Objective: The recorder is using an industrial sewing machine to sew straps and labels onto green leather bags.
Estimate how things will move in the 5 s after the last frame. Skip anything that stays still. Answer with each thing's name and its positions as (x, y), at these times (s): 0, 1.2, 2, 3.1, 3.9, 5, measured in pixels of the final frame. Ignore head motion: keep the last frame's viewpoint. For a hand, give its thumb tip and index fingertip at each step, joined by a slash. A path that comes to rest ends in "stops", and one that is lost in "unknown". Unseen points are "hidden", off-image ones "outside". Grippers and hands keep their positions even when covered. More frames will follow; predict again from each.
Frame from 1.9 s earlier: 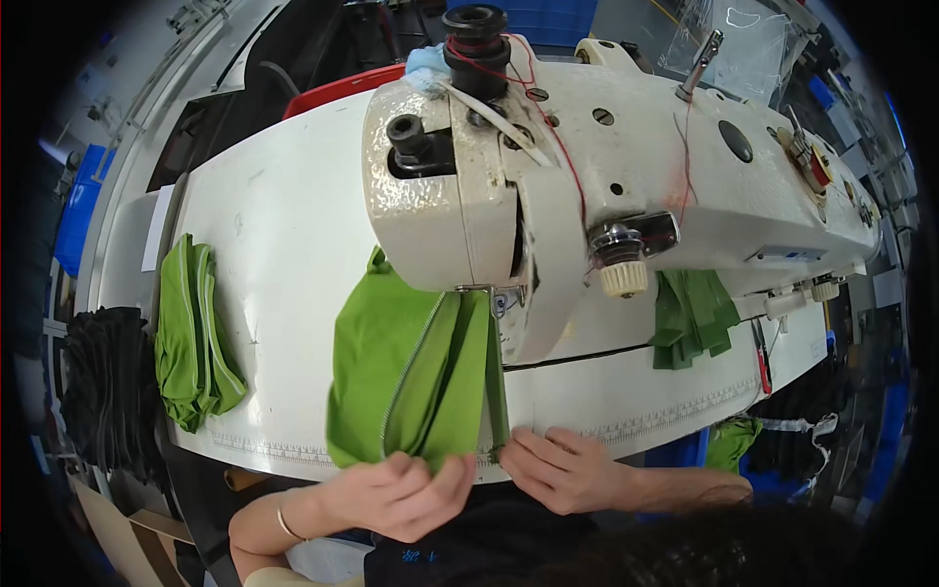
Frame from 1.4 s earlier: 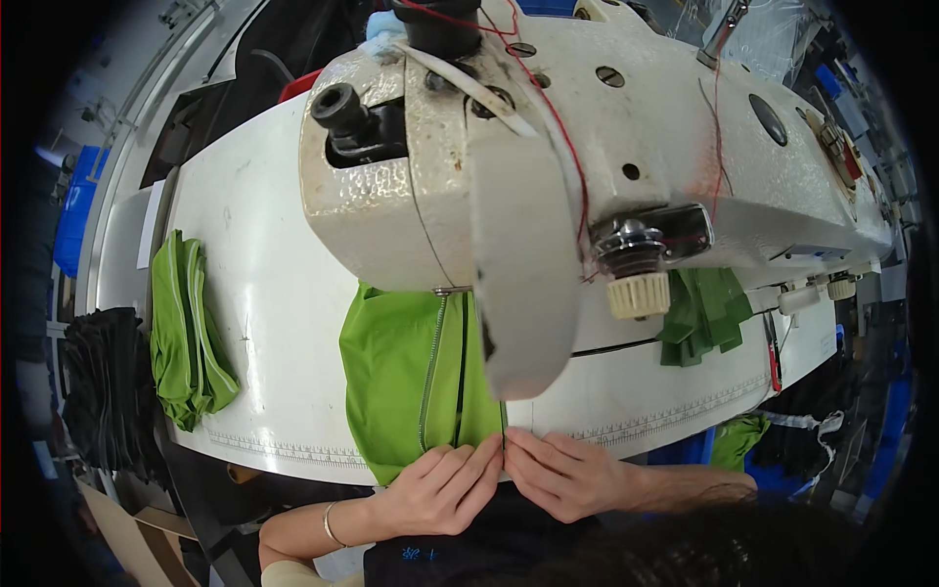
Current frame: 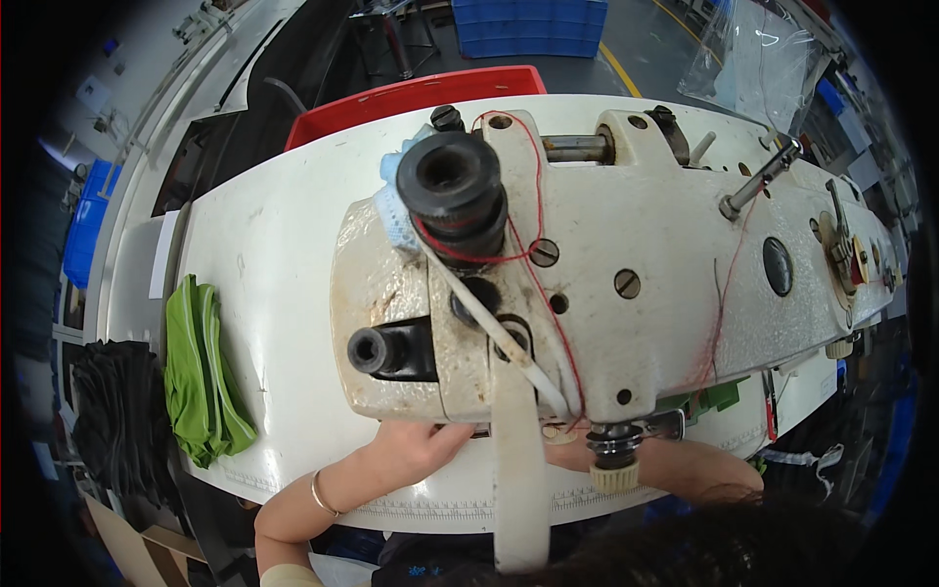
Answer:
green leather bag: hidden hidden (365, 277) (740, 519) hidden hidden
left hand: (460, 425)/(474, 410) (454, 439)/(475, 417) (465, 374)/(473, 356) (482, 502)/(506, 482) (173, 455)/(162, 440) (197, 399)/(185, 396)
right hand: (525, 430)/(516, 417) (539, 412)/(531, 401) (530, 429)/(514, 416) (699, 517)/(721, 491) (476, 506)/(466, 486) (196, 341)/(197, 345)

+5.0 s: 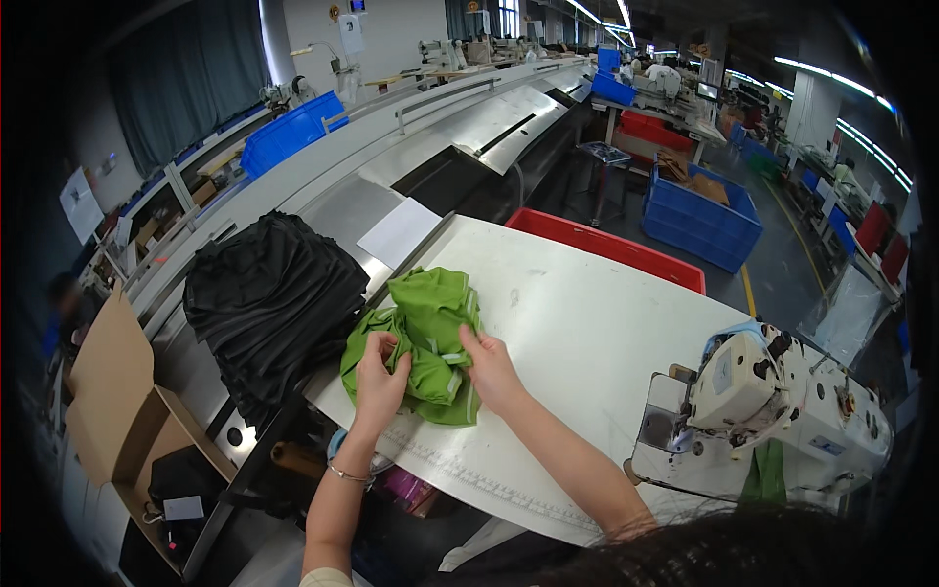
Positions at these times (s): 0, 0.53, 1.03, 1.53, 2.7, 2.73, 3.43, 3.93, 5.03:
green leather bag: (430, 335) (632, 197) (561, 437) (565, 448) (595, 469) (595, 469) (609, 460) (635, 447) (635, 447)
left hand: (406, 356)/(395, 345) (392, 339)/(412, 314) (608, 481)/(598, 468) (589, 405)/(598, 399) (649, 404)/(659, 388) (649, 401)/(659, 385) (629, 393)/(636, 377) (692, 499)/(728, 477) (640, 547)/(645, 545)
right hand: (472, 319)/(455, 320) (637, 224)/(628, 213) (503, 541)/(500, 517) (602, 448)/(600, 422) (640, 510)/(633, 483) (640, 505)/(635, 477) (750, 468)/(753, 454) (774, 436)/(773, 429) (658, 565)/(670, 559)

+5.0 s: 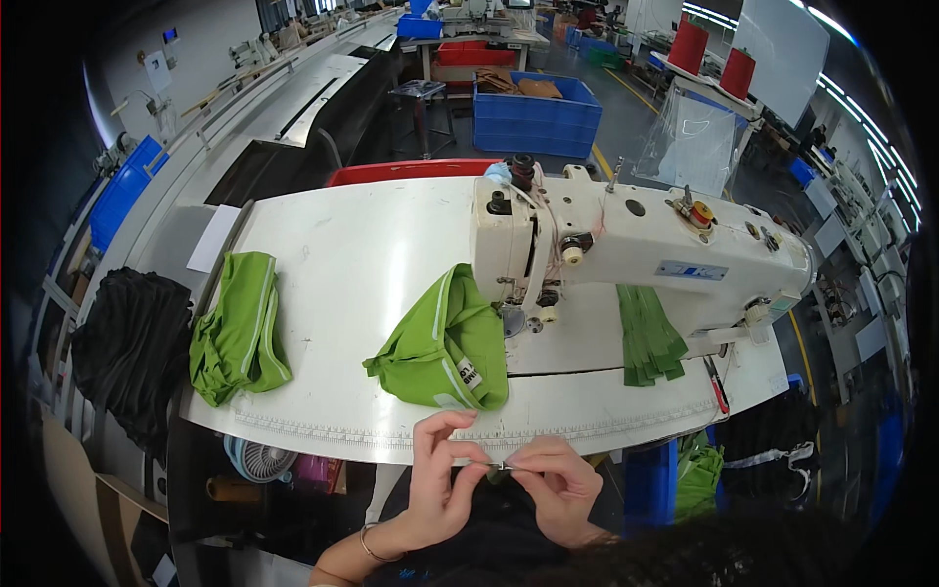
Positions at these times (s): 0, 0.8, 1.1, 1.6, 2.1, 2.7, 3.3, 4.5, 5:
green leather bag: (445, 349) (445, 349) (438, 339) (410, 316) (381, 320) (379, 320) (374, 327) (392, 332) (387, 321)
green strap: (497, 471) (490, 510) (519, 442) (510, 446) (505, 434) (497, 418) (501, 411) (503, 421) (501, 431)
left hand: (481, 453)/(481, 450) (484, 489)/(491, 478) (474, 417)/(484, 381) (484, 371)/(494, 349) (463, 385)/(482, 364) (458, 391)/(473, 368) (453, 396)/(467, 377) (475, 382)/(485, 365) (470, 378)/(485, 361)
right hand: (519, 470)/(525, 459) (493, 521)/(481, 497) (525, 471)/(514, 439) (530, 390)/(533, 380) (527, 402)/(521, 393) (515, 408)/(509, 401) (506, 402)/(495, 379) (519, 391)/(504, 381) (511, 410)/(502, 389)

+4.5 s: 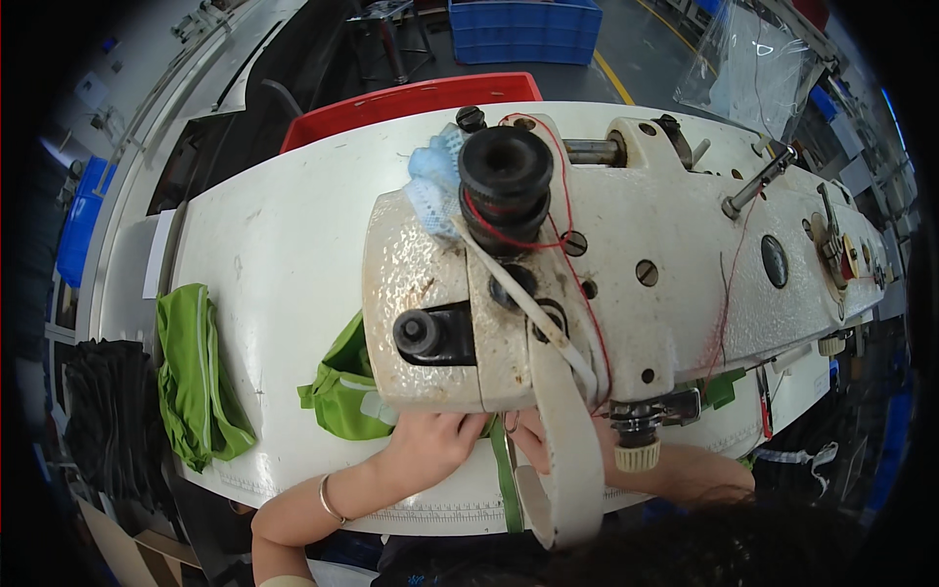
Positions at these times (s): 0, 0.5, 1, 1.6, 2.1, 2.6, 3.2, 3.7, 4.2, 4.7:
green leather bag: (346, 389) (342, 363) (340, 366) (352, 403) (339, 390) (366, 422) (361, 370) (412, 427) (428, 455) (416, 412)
green strap: (506, 473) (506, 471) (505, 465) (492, 474) (496, 482) (500, 490) (502, 460) (502, 469) (506, 468) (508, 442)
left hand: (468, 424)/(479, 404) (463, 410)/(481, 387) (457, 419)/(472, 397) (459, 442)/(476, 405) (435, 436)/(467, 416) (468, 457)/(484, 430) (429, 447)/(440, 436) (437, 518)/(424, 514) (471, 545)/(458, 538) (365, 458)/(374, 439)
right hand: (526, 429)/(505, 420) (517, 442)/(505, 416) (539, 399)/(532, 386) (516, 431)/(502, 414) (521, 458)/(511, 443) (536, 460)/(535, 447) (524, 482)/(497, 477) (501, 570)/(484, 510) (535, 543)/(512, 517) (532, 531)/(521, 514)

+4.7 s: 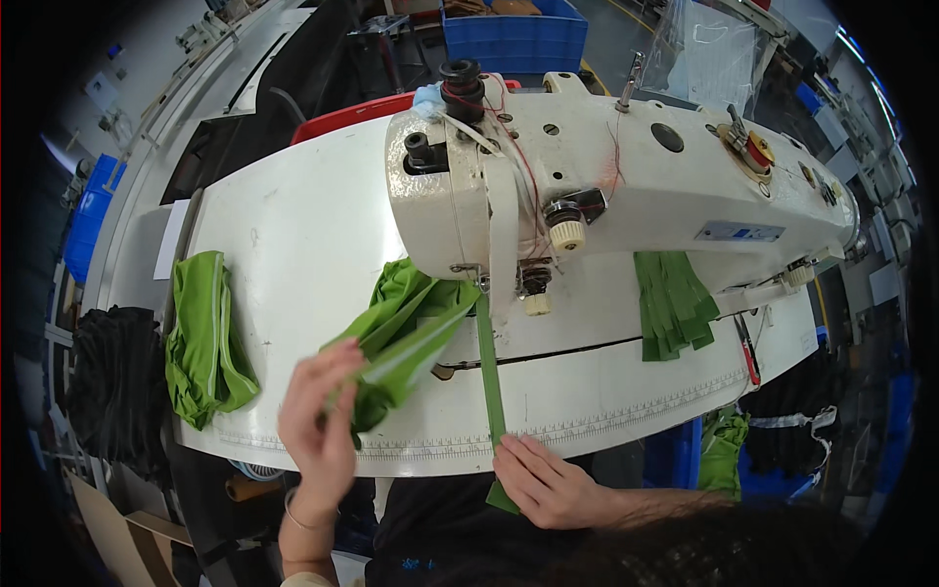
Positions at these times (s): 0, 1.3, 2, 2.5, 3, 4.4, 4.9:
green leather bag: (399, 335) (414, 381) (423, 384) (421, 387) hidden hidden (465, 365)
green strap: (491, 389) (488, 412) (490, 410) (493, 480) (479, 394) (534, 444) (539, 448)
left hand: (352, 383)/(361, 362) (450, 486)/(465, 465) (460, 489)/(481, 459) (463, 474)/(479, 446) (445, 386)/(462, 361) (442, 383)/(455, 349) (434, 374)/(464, 351)

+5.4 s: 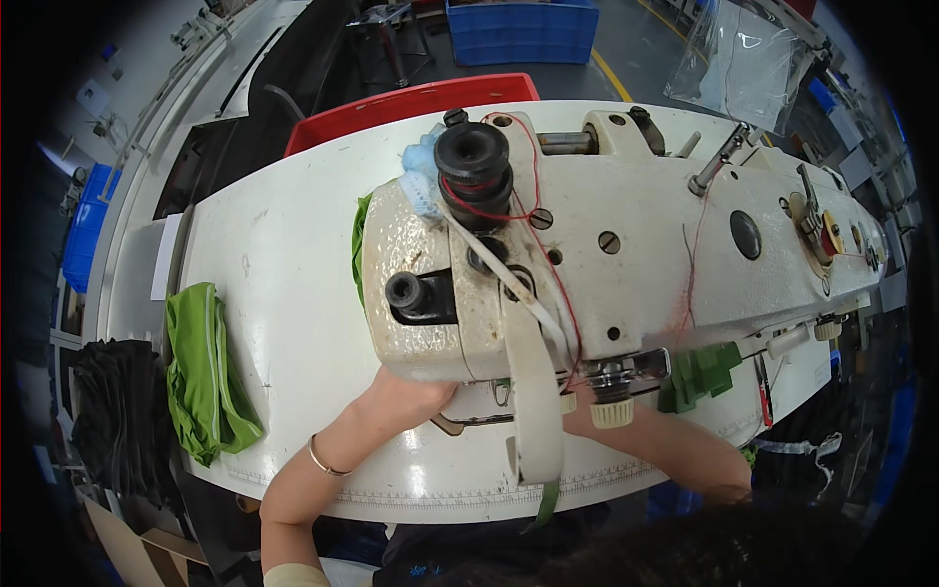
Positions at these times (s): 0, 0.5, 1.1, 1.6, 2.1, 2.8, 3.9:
green leather bag: (362, 249) (392, 416) (313, 398) (326, 385) (339, 326) (361, 318) (359, 352)
green strap: (547, 502) (481, 528) (484, 465) (487, 437) (490, 458) (507, 427) (505, 480)
left hand: (456, 378)/(470, 359) (460, 478)/(470, 462) (447, 409)/(431, 356) (456, 380)/(463, 349) (486, 315)/(502, 279) (329, 413)/(330, 386) (457, 427)/(443, 386)
right hand: (530, 397)/(532, 394) (504, 544)/(474, 518) (467, 391)/(459, 386) (517, 449)/(488, 435) (524, 414)/(501, 393) (520, 539)/(501, 518) (472, 421)/(450, 398)

